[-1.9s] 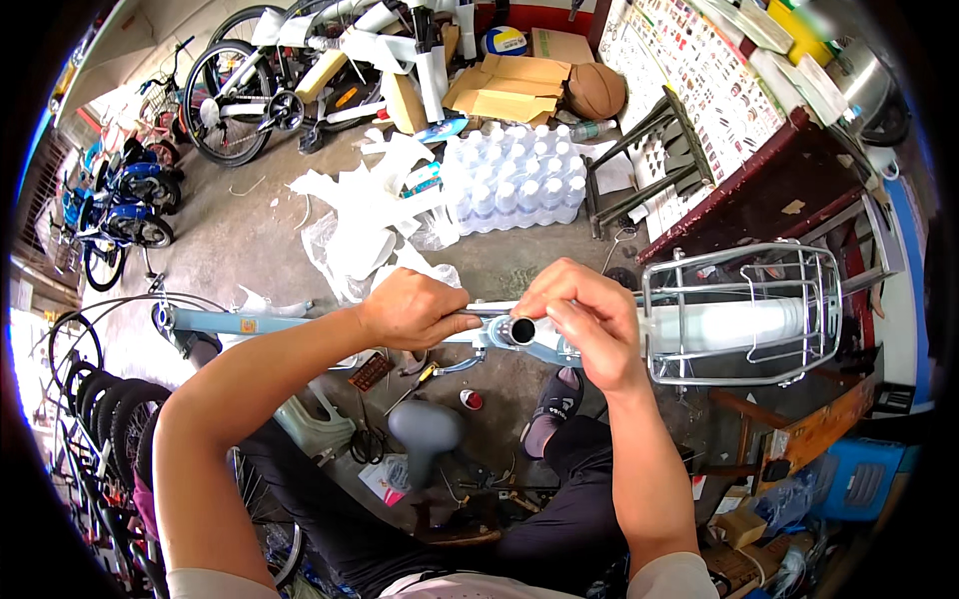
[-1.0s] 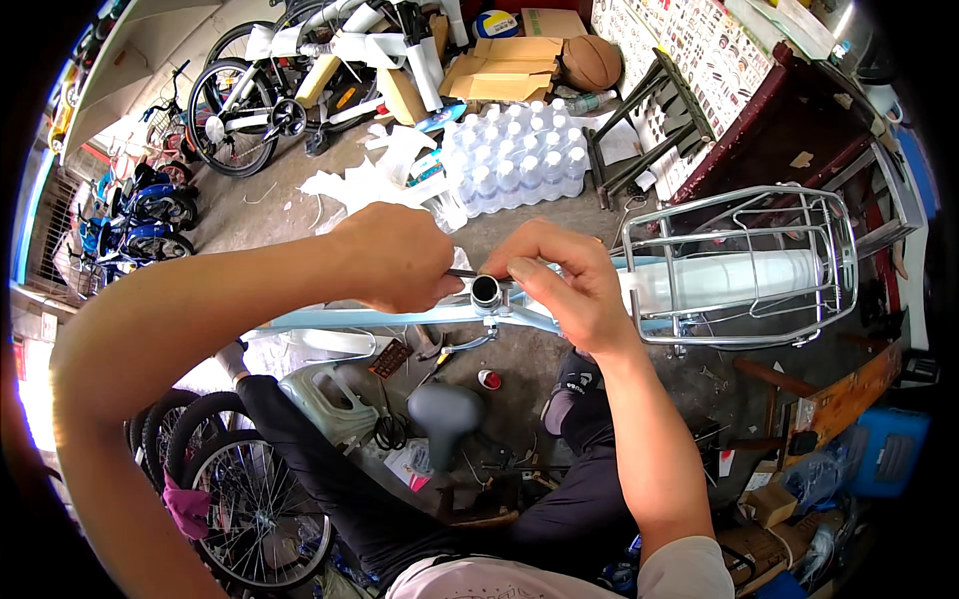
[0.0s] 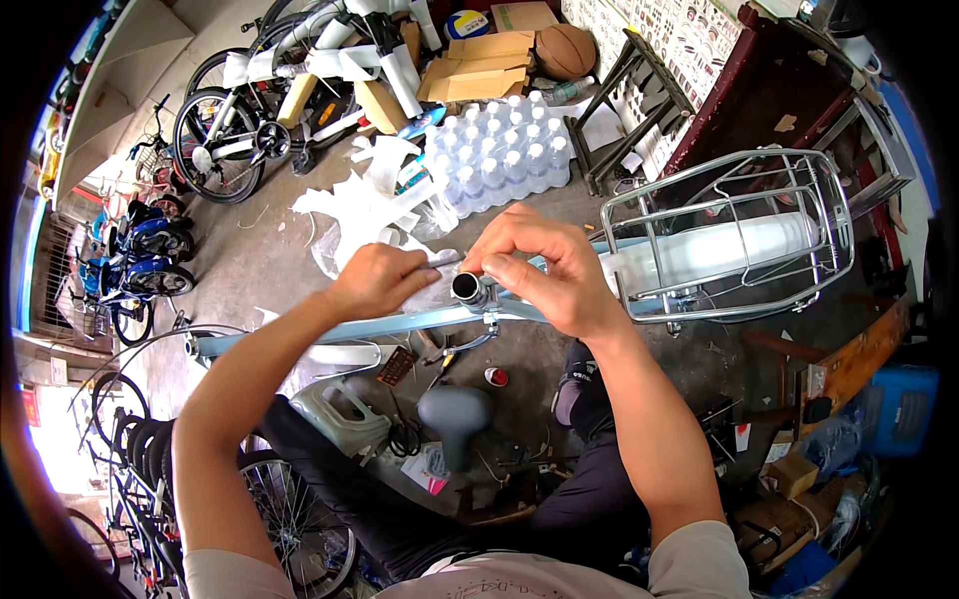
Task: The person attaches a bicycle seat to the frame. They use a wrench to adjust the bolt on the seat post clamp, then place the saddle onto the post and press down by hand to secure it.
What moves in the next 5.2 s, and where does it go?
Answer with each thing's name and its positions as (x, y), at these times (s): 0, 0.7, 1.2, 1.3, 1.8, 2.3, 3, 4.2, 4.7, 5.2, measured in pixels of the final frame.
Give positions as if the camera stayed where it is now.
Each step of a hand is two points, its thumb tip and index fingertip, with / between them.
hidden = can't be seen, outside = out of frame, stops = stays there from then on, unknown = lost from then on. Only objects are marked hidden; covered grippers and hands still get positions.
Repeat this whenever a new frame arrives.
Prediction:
metal open-end wrench: (444, 264) (433, 275) (437, 286) (441, 287) (422, 271) (438, 274) (446, 289) (436, 267) (435, 283) (423, 258)
light blue bicycle frame with rear rack: (502, 308) (496, 311) (482, 303) (486, 306) (495, 315) (494, 310) (501, 294) (502, 314) (500, 292) (512, 319)
left hand: (433, 283)/(412, 280) (434, 291)/(389, 290) (437, 301)/(408, 298) (449, 297)/(425, 294) (426, 287)/(388, 283) (431, 292)/(390, 289) (446, 304)/(420, 305) (438, 289)/(385, 287) (425, 298)/(400, 297) (431, 278)/(407, 277)
right hand: (488, 270)/(482, 276) (486, 276)/(476, 276) (489, 281)/(478, 284) (487, 275)/(474, 278) (489, 265)/(476, 271) (485, 267)/(476, 270) (474, 313)/(477, 284) (483, 282)/(477, 272) (485, 311)/(477, 280) (534, 212)/(491, 222)

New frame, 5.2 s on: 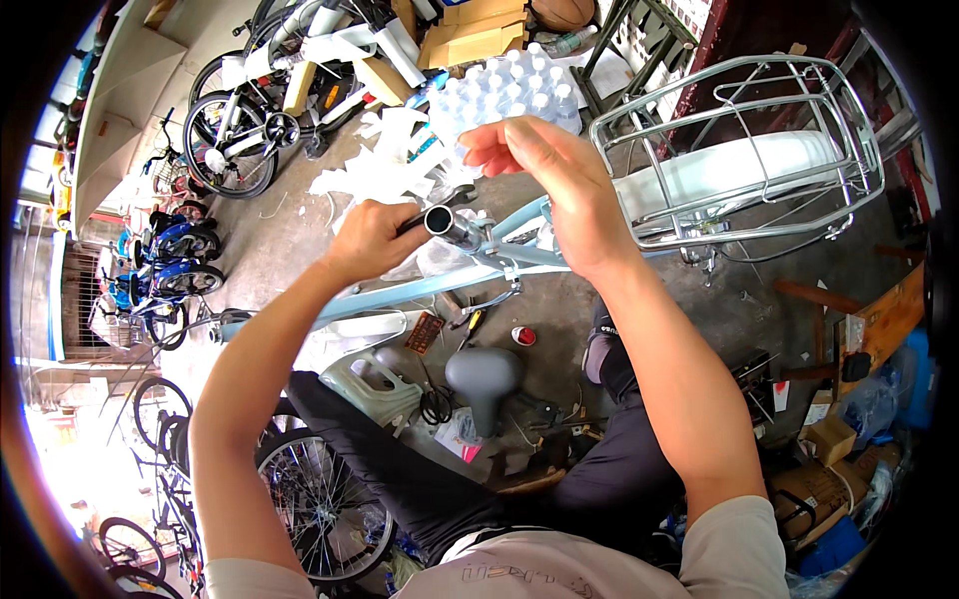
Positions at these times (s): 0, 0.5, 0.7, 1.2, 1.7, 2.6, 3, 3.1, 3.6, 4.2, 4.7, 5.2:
metal open-end wrench: (424, 216) (417, 219) (421, 224) (437, 231) (432, 236) (422, 225) (433, 231) (443, 232) (456, 237) (435, 222) (436, 227) (443, 239)
light blue bicycle frame with rear rack: (505, 262) (505, 262) (505, 262) (487, 251) (490, 248) (505, 262) (484, 231) (490, 233) (485, 242) (497, 257) (497, 234) (495, 248)
left hand: (433, 234)/(410, 237) (415, 244)/(380, 233) (426, 247)/(387, 244) (430, 248)/(392, 254) (441, 246)/(430, 245) (431, 250)/(392, 245) (429, 249)/(389, 255) (430, 251)/(393, 256) (456, 253)/(433, 256) (426, 242)/(391, 243) (422, 247)/(386, 250) (423, 255)/(388, 263)
right hand: (503, 139)/(468, 160) (489, 129)/(452, 161) (489, 157)/(457, 188) (477, 210)/(461, 219) (482, 218)/(455, 213) (474, 215)/(453, 215) (463, 249)/(450, 217) (468, 252)/(458, 218) (467, 229)/(461, 217) (511, 120)/(480, 150) (434, 242)/(442, 220) (436, 274)/(444, 236)

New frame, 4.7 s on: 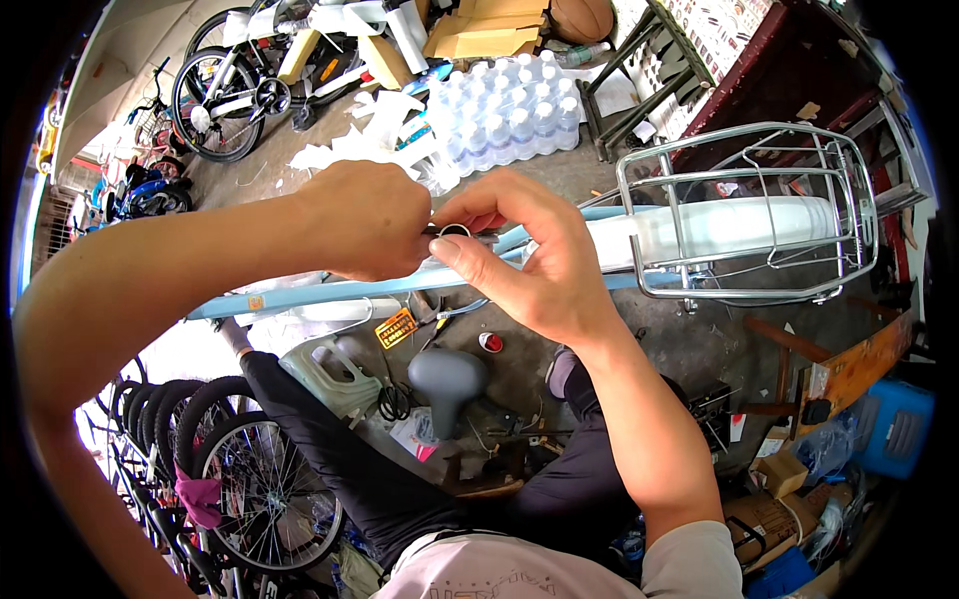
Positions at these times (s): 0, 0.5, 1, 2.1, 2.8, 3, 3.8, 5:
metal open-end wrench: (432, 229) (437, 243) (428, 243) hidden (456, 235) (466, 233) (445, 231) hidden
light blue bicycle frame with rear rack: (505, 253) (499, 265) (490, 263) (492, 262) (466, 265) (473, 257) (478, 274) (499, 283)
left hand: (415, 249)/(374, 246) (414, 258)/(375, 261) (436, 259)/(410, 256) (416, 252)/(390, 237) (422, 253)/(385, 252) (432, 257)/(388, 251) (440, 249)/(411, 245) (418, 239)/(382, 220)
right hand: (441, 254)/(449, 230) (435, 287)/(449, 246) (439, 282)/(449, 238) (431, 273)/(455, 225) (449, 293)/(467, 232) (451, 297)/(477, 231) (482, 230)/(476, 223) (472, 210)/(483, 210)

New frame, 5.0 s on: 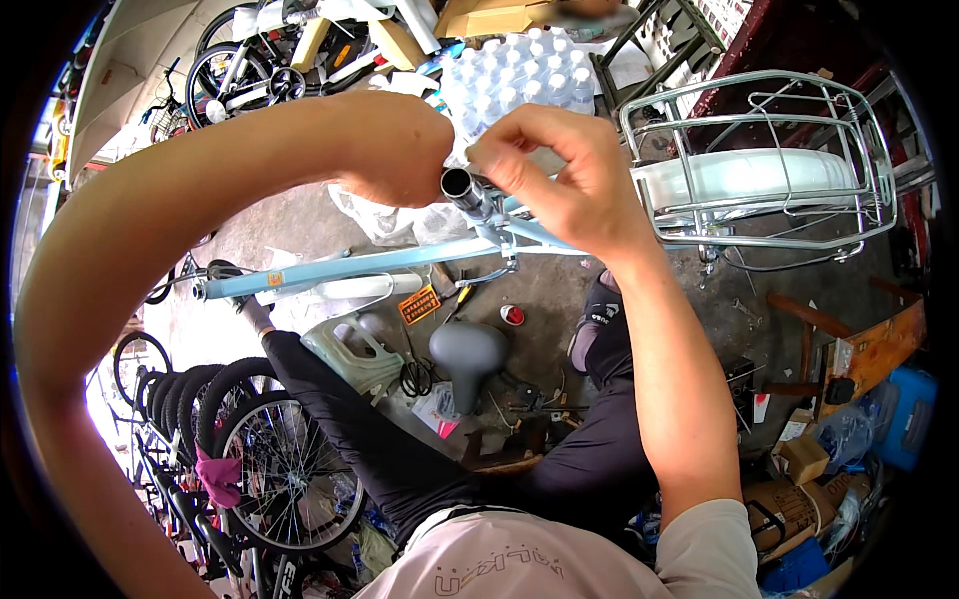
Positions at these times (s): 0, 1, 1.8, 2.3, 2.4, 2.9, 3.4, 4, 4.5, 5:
metal open-end wrench: hidden (458, 190) (458, 193) (446, 195) (443, 192) (446, 191) (442, 200) (415, 173) (432, 183) (443, 184)
light blue bicycle frame with rear rack: (506, 232) (503, 212) (513, 215) (508, 219) (506, 220) (491, 224) (447, 228) (509, 233) (511, 232) (495, 231)
left hand: (428, 196)/(393, 181) (419, 205)/(399, 210) (434, 210)/(392, 217) (439, 216)/(401, 218) (440, 216)/(397, 216) (435, 210)/(391, 210) (425, 213)/(403, 215) (402, 194)/(391, 181) (417, 202)/(422, 191) (442, 206)/(388, 201)
right hand: (474, 156)/(489, 162) (469, 218)/(480, 190) (475, 222)/(485, 190) (466, 219)/(478, 190) (461, 218)/(474, 189) (442, 215)/(465, 184) (444, 221)/(467, 193) (532, 161)/(501, 112) (521, 175)/(496, 171) (529, 181)/(500, 181)

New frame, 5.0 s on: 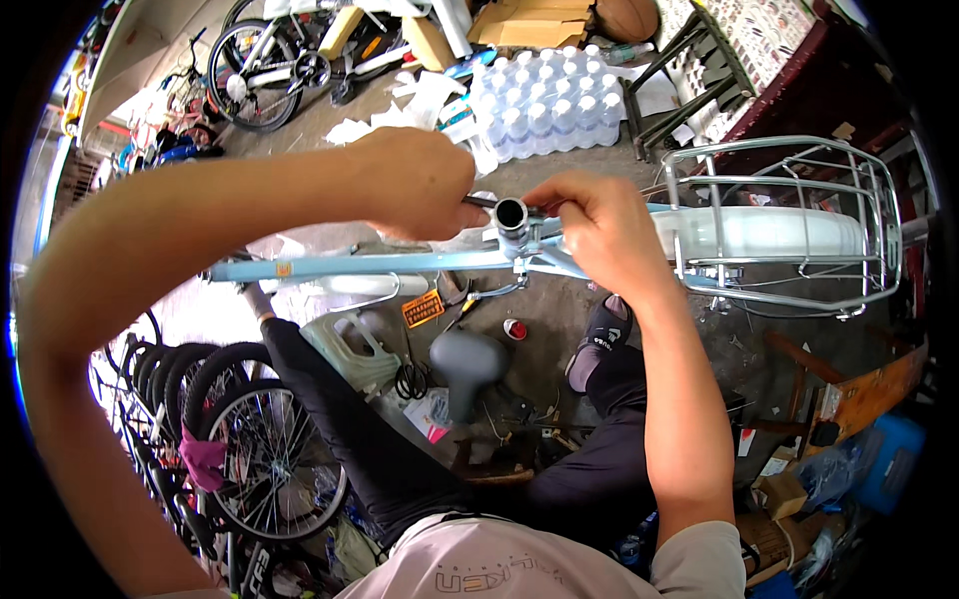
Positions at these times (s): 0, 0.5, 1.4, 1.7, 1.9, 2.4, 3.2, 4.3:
metal open-end wrench: (479, 201) (505, 215) (514, 222) (506, 224) (509, 222) (499, 224) (498, 222) (484, 220)
light blue bicycle frame with rear rack: (530, 256) (516, 240) (525, 244) (515, 243) (529, 233) (541, 253) (539, 253) (530, 246)
left hand: (477, 223)/(421, 210) (479, 231)/(427, 231) (471, 247)/(423, 245) (471, 247)/(422, 248) (467, 243)/(421, 243) (485, 243)/(432, 236) (489, 242)/(446, 235) (473, 231)/(468, 230)
right hand: (566, 210)/(537, 205) (580, 225)/(557, 214) (589, 235)/(564, 222) (586, 233)/(562, 221) (581, 230)/(558, 218) (569, 225)/(550, 219) (570, 219)/(551, 215) (555, 205)/(542, 208)

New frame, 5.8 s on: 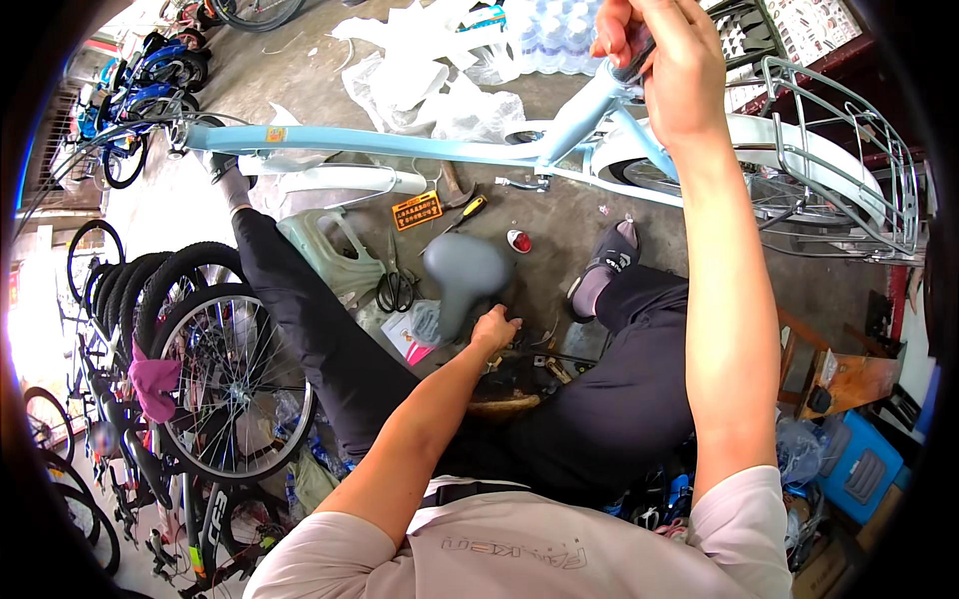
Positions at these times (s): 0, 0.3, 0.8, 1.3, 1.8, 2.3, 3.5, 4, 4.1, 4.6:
gray bicycle saddle: (466, 274) (466, 274) (466, 274) (466, 274) (466, 274) (466, 274) (381, 232) (377, 197) (373, 182) outside
light blue bicycle frame with rear rack: (569, 135) (571, 123) (575, 121) (578, 115) (567, 119) (561, 116) (568, 125) (565, 130) (568, 127) (602, 135)
left hand: (520, 318)/(504, 310) (498, 341)/(488, 337) (489, 334)/(481, 334) (483, 336)/(475, 336) (476, 331)/(468, 331) (479, 297)/(429, 268) (348, 269)/(410, 252) (324, 248)/(421, 210) (324, 241)/(424, 205) (501, 17)/outside
right hand: outside outside outside outside/(597, 1) outside/(586, 7) outside/(598, 10) (621, 19)/outside (623, 56)/(624, 17) (632, 55)/(627, 20) (698, 18)/(629, 13)

